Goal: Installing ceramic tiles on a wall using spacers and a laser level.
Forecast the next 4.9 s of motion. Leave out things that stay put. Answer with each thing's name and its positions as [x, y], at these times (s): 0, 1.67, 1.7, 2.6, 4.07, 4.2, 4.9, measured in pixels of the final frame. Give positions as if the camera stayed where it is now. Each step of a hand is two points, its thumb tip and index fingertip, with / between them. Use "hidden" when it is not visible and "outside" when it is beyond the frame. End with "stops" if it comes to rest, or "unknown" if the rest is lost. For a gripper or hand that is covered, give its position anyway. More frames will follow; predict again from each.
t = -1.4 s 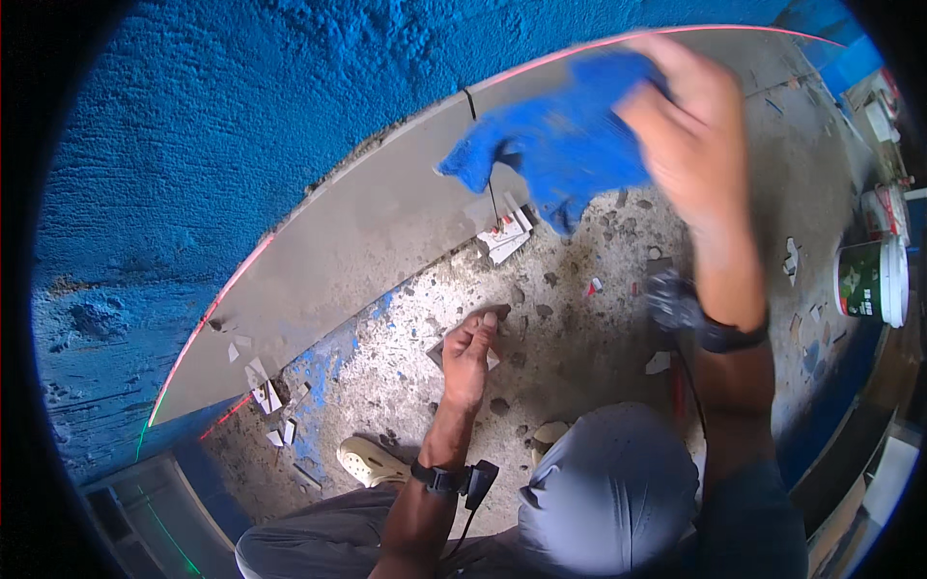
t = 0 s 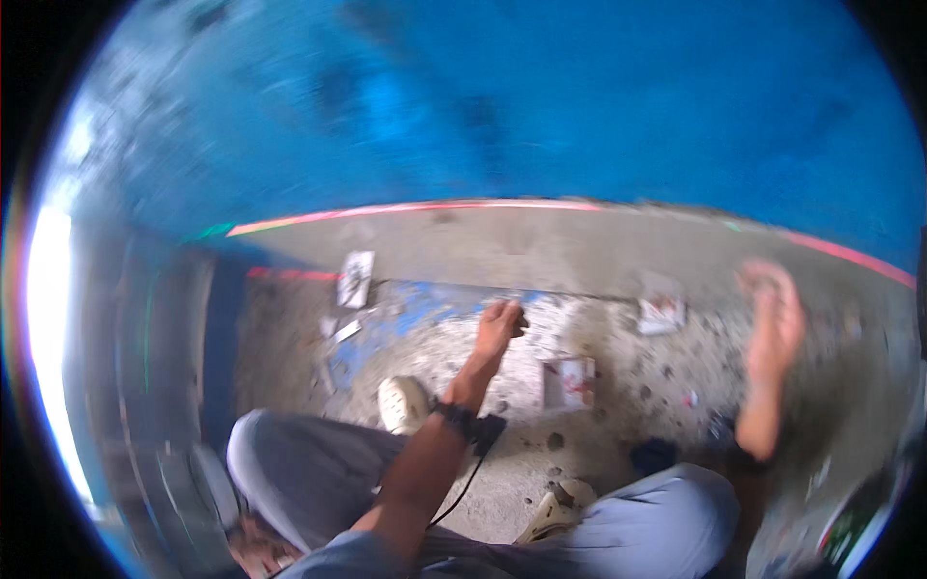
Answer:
left hand: [516, 301]/[523, 311] [351, 283]/[341, 271] [352, 283]/[341, 270] [292, 304]/[290, 292] [284, 315]/[287, 305] [251, 291]/[258, 283] [247, 268]/[262, 262]
right hand: [765, 285]/[754, 266] [452, 313]/[458, 315] [434, 313]/[438, 314] [354, 277]/[351, 271] [379, 274]/[371, 269] [366, 281]/[358, 275] [441, 296]/[444, 295]

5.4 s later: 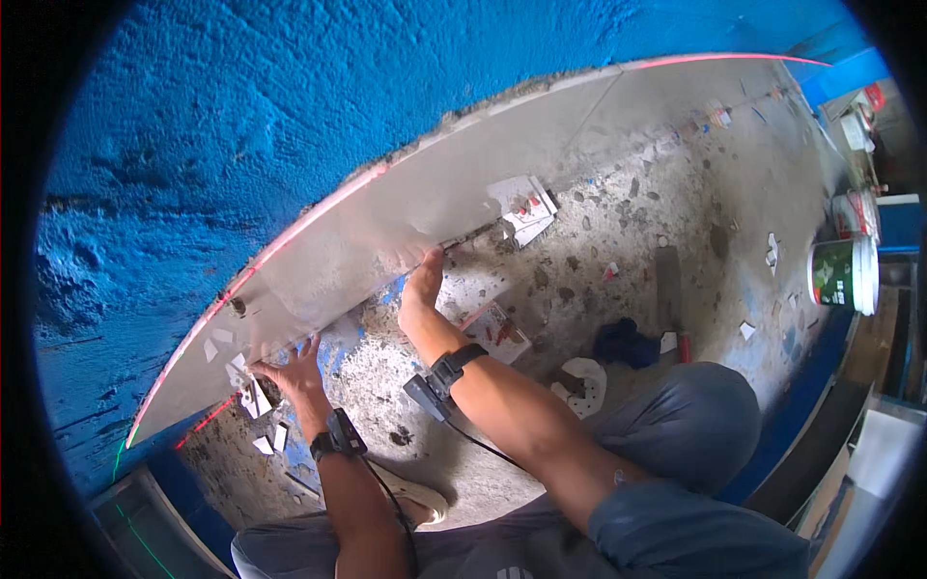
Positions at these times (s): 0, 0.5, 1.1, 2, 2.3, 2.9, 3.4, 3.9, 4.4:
large grey ceramic tile: [362, 246] [361, 231] [367, 243] [351, 244] [328, 242] [346, 244] [359, 253] [343, 253] [359, 255]
left hand: [247, 367]/[261, 344] [254, 358]/[271, 329] [264, 354]/[283, 322] [264, 357]/[286, 329] [220, 361]/[258, 315] [228, 357]/[271, 328] [237, 356]/[280, 333] [226, 363]/[265, 343] [231, 363]/[269, 338]
right hand: [431, 248]/[423, 246] [434, 241]/[420, 237] [453, 251]/[445, 252] [438, 265]/[434, 256] [465, 307]/[464, 293] [469, 253]/[458, 235] [480, 236]/[477, 226] [490, 224]/[483, 220] [526, 208]/[535, 192]

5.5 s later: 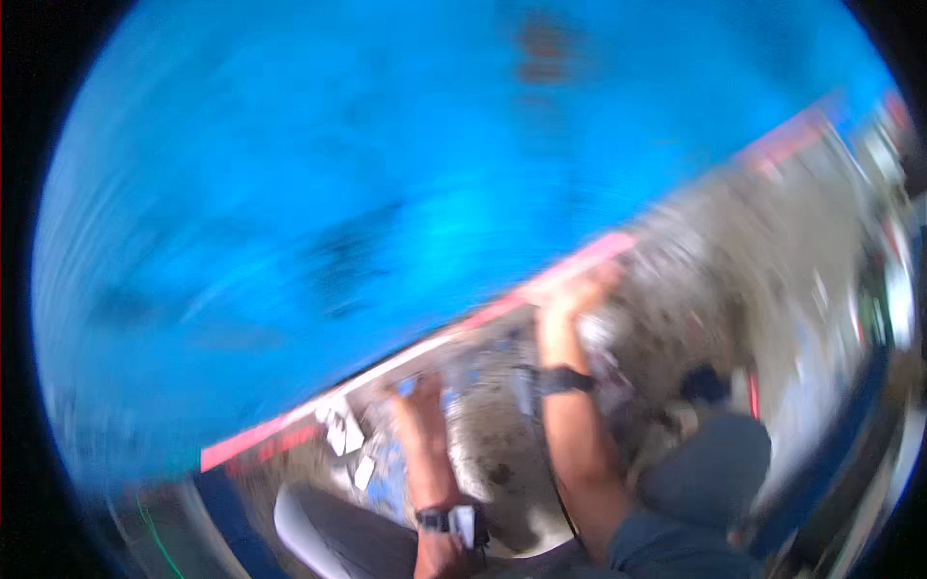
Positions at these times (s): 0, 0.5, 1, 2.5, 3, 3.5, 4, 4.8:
large grey ceramic tile: [456, 347] [415, 363] [412, 346] [387, 332] [353, 364] [354, 351] [383, 366] [562, 265]
left hand: [381, 386]/[398, 367] [382, 411]/[362, 425] [363, 408]/[374, 396] [411, 376]/[403, 380] [425, 449]/[431, 450] [378, 410]/[378, 410] [369, 394]/[365, 401] [483, 334]/[396, 372]
right hand: [617, 267]/[609, 254] [613, 272]/[630, 259] [611, 268]/[633, 252] [385, 441]/[367, 440] [477, 389]/[470, 393] [487, 384]/[481, 384] [471, 404]/[465, 404] [638, 290]/[644, 276]

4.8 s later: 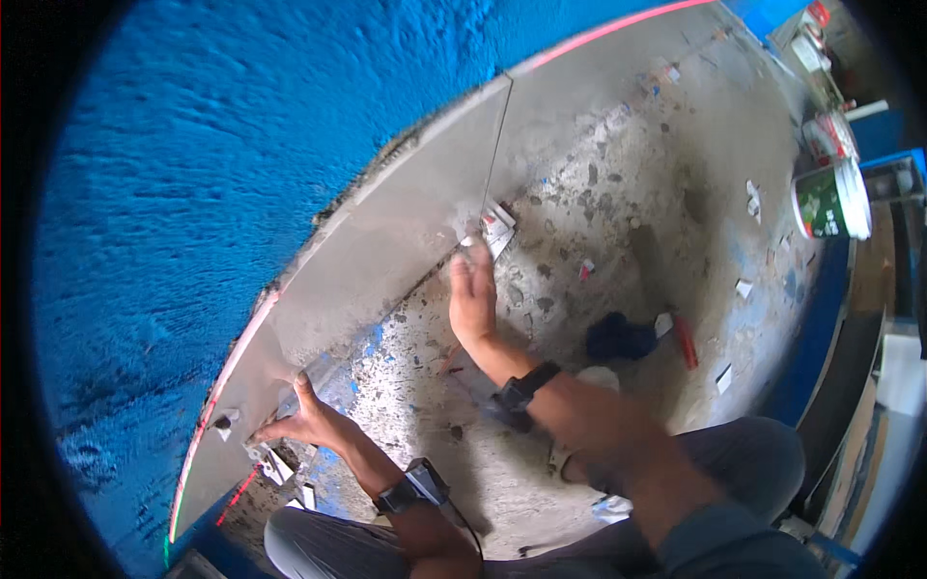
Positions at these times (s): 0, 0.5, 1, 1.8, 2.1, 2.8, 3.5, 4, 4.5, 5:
large grey ceramic tile: [355, 268] [347, 270] [352, 284] [336, 321] [300, 354] [276, 372] [320, 261] [317, 254] [317, 262] [301, 366]
left hand: [295, 372]/[250, 425] [296, 373]/[249, 417] [294, 375]/[254, 423] [248, 440]/[247, 457] [252, 450]/[254, 439] [270, 427]/[278, 427] [253, 446]/[281, 426] [253, 442]/[281, 410] [255, 442]/[278, 411] [275, 448]/[284, 437]
right hand: [461, 264]/[475, 240] [453, 259]/[461, 250] [428, 256]/[476, 206] unknown

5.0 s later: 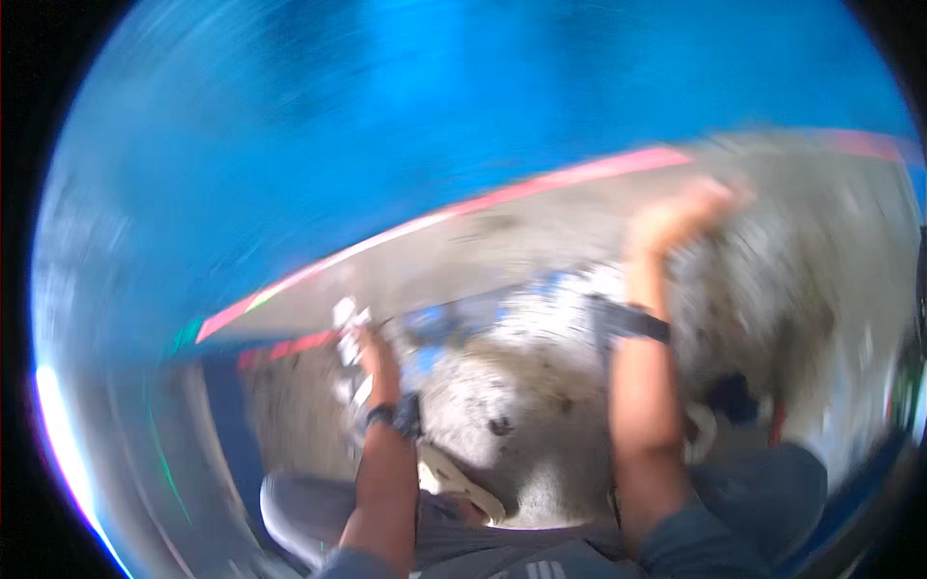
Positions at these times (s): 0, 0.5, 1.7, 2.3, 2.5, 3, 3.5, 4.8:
large grey ceramic tile: [471, 261] [494, 245] [510, 172] [475, 203] [473, 181] [474, 169] [492, 187] [492, 190]
small white tile spacer: hidden hidden hidden hidden hidden [620, 294] [688, 235] [687, 233]
left hand: [358, 328]/[374, 324] [385, 255]/[368, 251] [380, 241]/[358, 243] [320, 317]/[291, 328] [301, 310]/[272, 319] [287, 312]/[260, 313] [276, 321]/[255, 324] [296, 310]/[296, 318]
right hand: [699, 176]/[732, 176] [671, 174]/[704, 165] [744, 265]/[746, 262] [636, 367]/[635, 364] [605, 357]/[605, 354] [624, 316]/[632, 322] [675, 225]/[677, 223] [696, 232]/[696, 232]

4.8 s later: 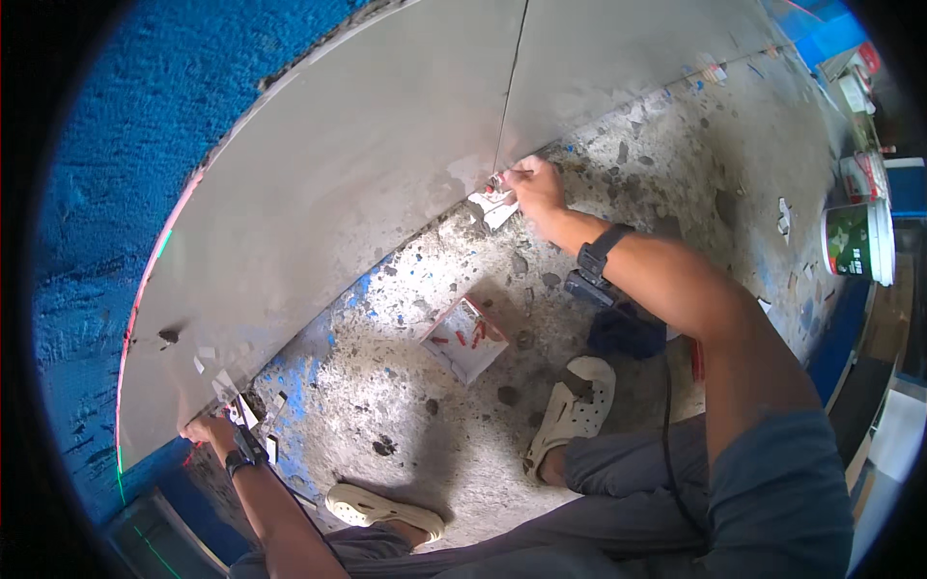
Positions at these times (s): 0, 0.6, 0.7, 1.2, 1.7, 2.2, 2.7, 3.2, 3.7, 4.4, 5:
large grey ceramic tile: [304, 210] [315, 216] [320, 210] [314, 213] [319, 214] [330, 213] [335, 211] [342, 210] [336, 209] [342, 206] [333, 211]
small white tile spacer: hidden hidden hidden hidden [549, 0] outside outside outside outside outside outside
left hand: [184, 403]/[189, 409] [181, 423]/[188, 411] [182, 416]/[189, 399] [177, 420]/[180, 402] [179, 422]/[182, 402] [180, 423]/[183, 403] [180, 422]/[185, 404] [182, 414]/[184, 395] [179, 425]/[183, 405] [181, 415]/[184, 398] [178, 414]/[180, 404]
right hand: [506, 171]/[507, 171] [446, 341]/[446, 339] [451, 335]/[451, 332] [443, 334]/[446, 329] [555, 15]/[553, 31] outside/[539, 2] outside [561, 20]/outside [556, 9]/outside [568, 2]/outside outside

